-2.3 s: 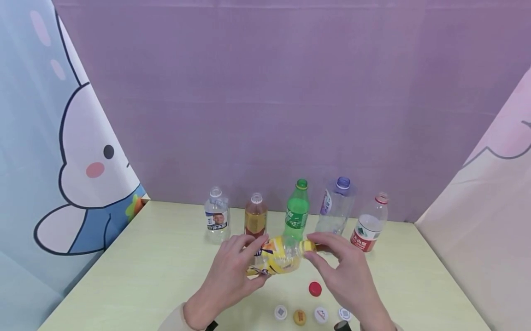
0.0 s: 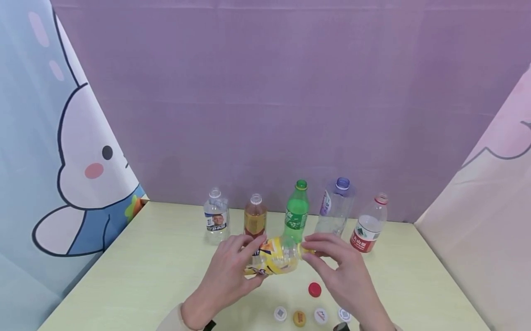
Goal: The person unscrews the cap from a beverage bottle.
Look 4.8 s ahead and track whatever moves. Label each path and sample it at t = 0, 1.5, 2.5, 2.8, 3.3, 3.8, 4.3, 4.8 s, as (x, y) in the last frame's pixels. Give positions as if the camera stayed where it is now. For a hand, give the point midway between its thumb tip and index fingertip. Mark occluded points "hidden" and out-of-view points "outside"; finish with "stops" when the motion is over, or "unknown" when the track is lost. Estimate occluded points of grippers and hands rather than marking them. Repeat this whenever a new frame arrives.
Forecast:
yellow-labeled plastic bottle: (265, 257) (252, 243) (212, 222) (207, 221) (194, 214) (184, 208) stops
yellow bottle cap: (308, 248) (311, 247) (297, 268) (294, 275) (291, 284) (290, 288) stops
left hand: (265, 259) (250, 245) (210, 224) (205, 222) (193, 212) (183, 204) (177, 205) (179, 207)
right hand: (303, 254) (306, 250) (291, 270) (289, 278) (288, 288) stops

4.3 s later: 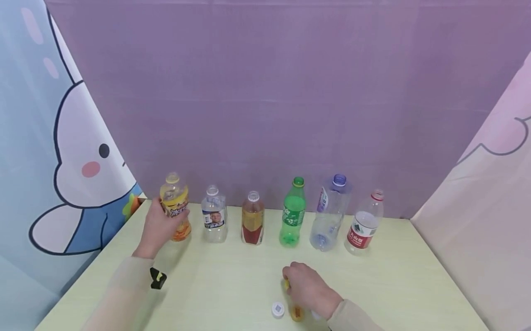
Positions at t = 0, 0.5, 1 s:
left hand: (174, 203) (177, 205) (180, 212)

